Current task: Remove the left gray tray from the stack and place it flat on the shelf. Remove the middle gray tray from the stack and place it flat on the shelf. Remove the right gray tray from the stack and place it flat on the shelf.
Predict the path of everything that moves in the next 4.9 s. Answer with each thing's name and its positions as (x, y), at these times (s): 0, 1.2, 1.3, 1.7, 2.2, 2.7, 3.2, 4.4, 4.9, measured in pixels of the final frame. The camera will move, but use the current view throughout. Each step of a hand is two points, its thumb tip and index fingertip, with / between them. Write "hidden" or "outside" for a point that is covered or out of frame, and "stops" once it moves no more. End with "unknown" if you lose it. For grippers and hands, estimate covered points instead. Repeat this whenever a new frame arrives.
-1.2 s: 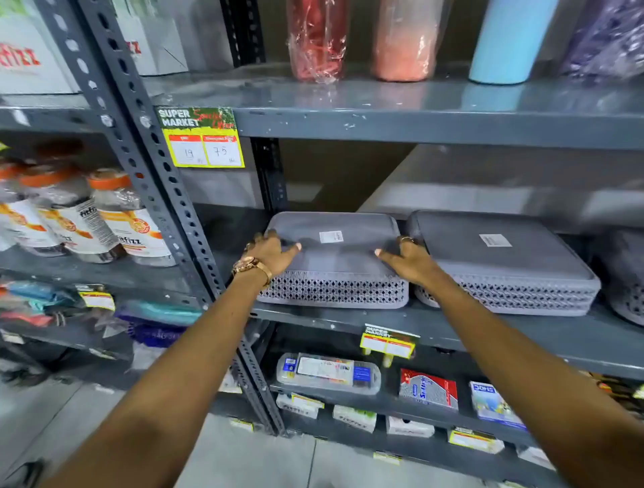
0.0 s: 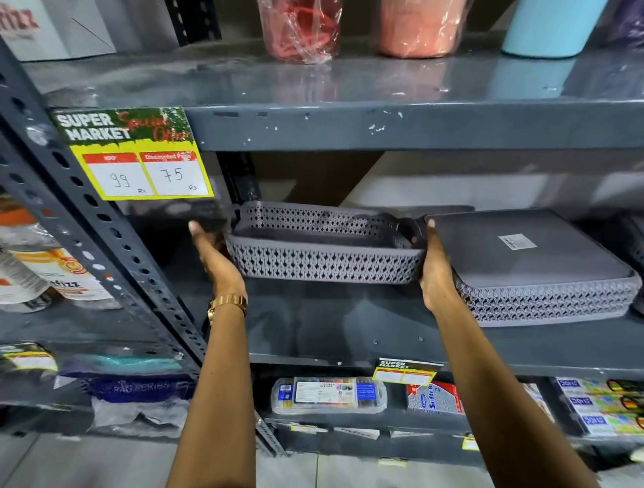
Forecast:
gray perforated plastic tray: (324, 244) (326, 273) (326, 275) (295, 272) stops
gray perforated plastic tray: (528, 265) (528, 265) (528, 265) (528, 265) (536, 266) (593, 222) (560, 269) (532, 280) (532, 280)
gray perforated plastic tray: (629, 252) (629, 252) (629, 252) (629, 252) (629, 252) (629, 252) (629, 252) outside outside
left hand: (197, 225)/(224, 221) (262, 283)/(233, 240) (258, 278)/(230, 241) (433, 229)/(412, 224) (487, 224)/(440, 234) (467, 204)/(487, 213) (489, 239)/(464, 258) outside outside
right hand: (431, 213)/(408, 233) (397, 284)/(421, 240) (397, 282)/(423, 243) (490, 228)/(496, 236) (585, 224)/(576, 236) outside outside/(627, 258) outside outside

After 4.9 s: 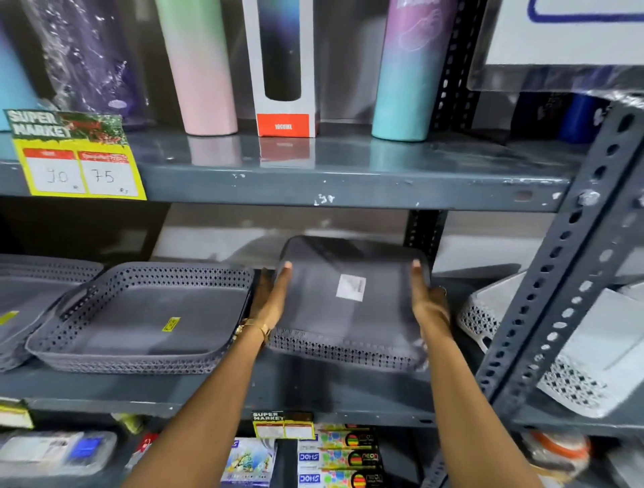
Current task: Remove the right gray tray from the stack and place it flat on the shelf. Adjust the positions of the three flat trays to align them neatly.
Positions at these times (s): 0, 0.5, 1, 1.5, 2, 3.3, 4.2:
gray perforated plastic tray: (18, 307) (18, 307) (18, 307) (18, 307) (18, 307) (12, 312) outside
gray perforated plastic tray: (151, 317) (151, 317) (151, 317) (151, 317) (163, 316) (170, 316) (160, 330)
gray perforated plastic tray: (349, 302) (337, 282) (343, 316) (344, 317) (326, 319) (317, 323) (321, 340)
left hand: (289, 262)/(269, 263) (228, 242)/(261, 247) (285, 290)/(274, 289) (276, 305)/(262, 279) (86, 320)/(66, 298) (67, 327)/(57, 311) (49, 340)/(44, 332)
right hand: (418, 261)/(420, 291) (458, 243)/(431, 263) (403, 301)/(421, 306) (356, 300)/(387, 283) (216, 295)/(261, 313) (242, 322)/(260, 324) (234, 335)/(252, 344)

